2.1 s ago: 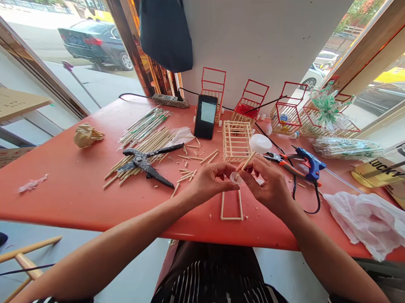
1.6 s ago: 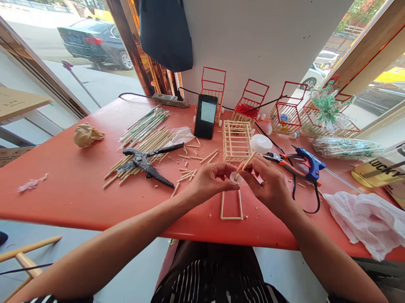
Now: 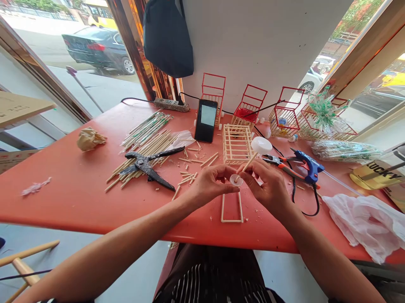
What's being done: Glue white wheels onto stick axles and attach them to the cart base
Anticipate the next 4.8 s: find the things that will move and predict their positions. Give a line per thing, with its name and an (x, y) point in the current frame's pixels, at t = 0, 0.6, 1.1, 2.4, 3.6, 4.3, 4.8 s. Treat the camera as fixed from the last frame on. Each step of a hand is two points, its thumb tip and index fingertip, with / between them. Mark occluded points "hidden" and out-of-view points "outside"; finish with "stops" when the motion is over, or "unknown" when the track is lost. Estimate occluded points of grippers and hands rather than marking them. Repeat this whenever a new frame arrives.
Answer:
wooden stick axle with white wheel: (249, 163) (250, 162) (248, 163) (248, 165) (251, 161) (257, 156) (265, 151)
white plastic cap wheel: (236, 180) (237, 179) (236, 180) (236, 179) (239, 176) (242, 175) (253, 170)
left hand: (241, 189)/(239, 179) (242, 189)/(241, 176) (242, 189)/(241, 178) (243, 188)/(241, 177) (246, 184)/(242, 172) (245, 189)/(245, 171) (244, 175)/(241, 163)
right hand: (241, 172)/(243, 179) (241, 172)/(245, 180) (240, 172)/(243, 180) (240, 172)/(244, 180) (244, 169)/(245, 177) (246, 167)/(248, 173) (258, 155)/(255, 165)

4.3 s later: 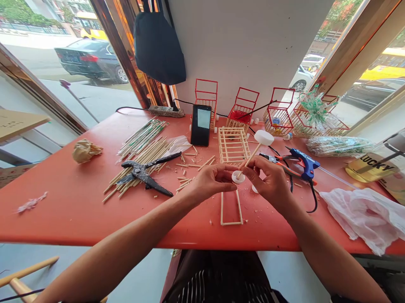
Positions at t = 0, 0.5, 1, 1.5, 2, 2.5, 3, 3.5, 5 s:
wooden stick axle with white wheel: (251, 157) (258, 151) (253, 155) (253, 155) (254, 154) (254, 159) (245, 165) (244, 165) (254, 156)
white plastic cap wheel: (238, 177) (248, 170) (242, 176) (240, 179) (239, 179) (239, 175) (236, 180) (236, 181) (241, 176)
left hand: (241, 190)/(241, 172) (239, 176)/(236, 164) (238, 179)/(241, 170) (240, 180)/(241, 177) (240, 182)/(243, 173) (237, 167)/(242, 175) (238, 174)/(240, 177) (238, 173)/(240, 178) (236, 169)/(239, 177)
right hand: (242, 168)/(244, 174) (251, 156)/(250, 165) (245, 160)/(244, 171) (244, 162)/(243, 173) (244, 164)/(245, 173) (244, 167)/(247, 176) (238, 172)/(244, 179) (239, 172)/(243, 180) (245, 168)/(248, 175)

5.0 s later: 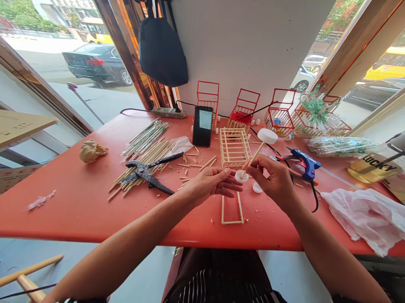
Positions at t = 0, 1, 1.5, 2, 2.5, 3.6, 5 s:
wooden stick axle with white wheel: (254, 157) (241, 167) (248, 164) (269, 130) (238, 151) (236, 154) (235, 156)
white plastic cap wheel: (242, 176) (237, 183) (239, 180) (270, 150) (222, 152) (221, 156) (220, 156)
left hand: (237, 168)/(240, 177) (240, 178)/(241, 181) (239, 171)/(242, 178) (218, 150)/(218, 151) (212, 151)/(212, 146) (225, 163)/(229, 151) (226, 160)/(227, 149)
right hand: (245, 168)/(249, 174) (237, 174)/(244, 182) (241, 171)/(246, 179) (268, 139)/(267, 144) (255, 152)/(252, 158) (250, 155)/(250, 160) (246, 154)/(246, 156)

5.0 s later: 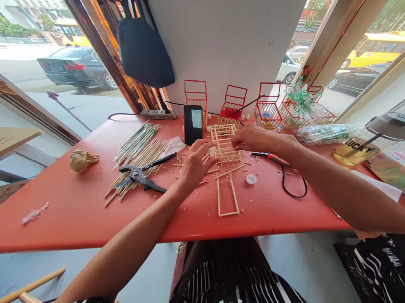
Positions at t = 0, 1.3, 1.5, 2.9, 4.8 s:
wooden stick axle with white wheel: (227, 151) (224, 149) (225, 150) (224, 154) (263, 134)
white plastic cap wheel: (213, 152) (224, 165) (224, 166) (223, 168) (269, 144)
left hand: (218, 156)/(218, 145) (223, 162)/(224, 162) (223, 162)/(224, 163) (220, 163)/(227, 169) (223, 157)/(217, 163)
right hand: (237, 148)/(238, 150) (225, 157)/(227, 160) (225, 158)/(227, 161) (224, 160)/(227, 163) (259, 130)/(258, 130)

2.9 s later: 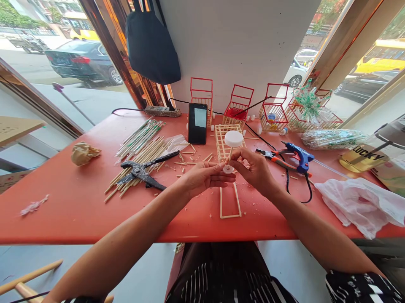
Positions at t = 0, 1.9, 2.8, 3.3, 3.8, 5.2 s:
wooden stick axle with white wheel: (230, 155) (269, 136) stops
white plastic cap wheel: (228, 169) (274, 147) stops
white plastic cap wheel: (254, 182) (254, 182) hidden hidden hidden (235, 183)
left hand: (224, 164)/(231, 171) (228, 158)/(221, 164) (232, 162)/(229, 165) (229, 162)/(228, 167) (223, 159)/(222, 164) (237, 185)/(241, 178)
right hand: (229, 161)/(232, 165) (265, 132)/(263, 132) (225, 160)/(221, 160) (226, 161)/(220, 163) (224, 161)/(219, 157) (236, 189)/(229, 182)

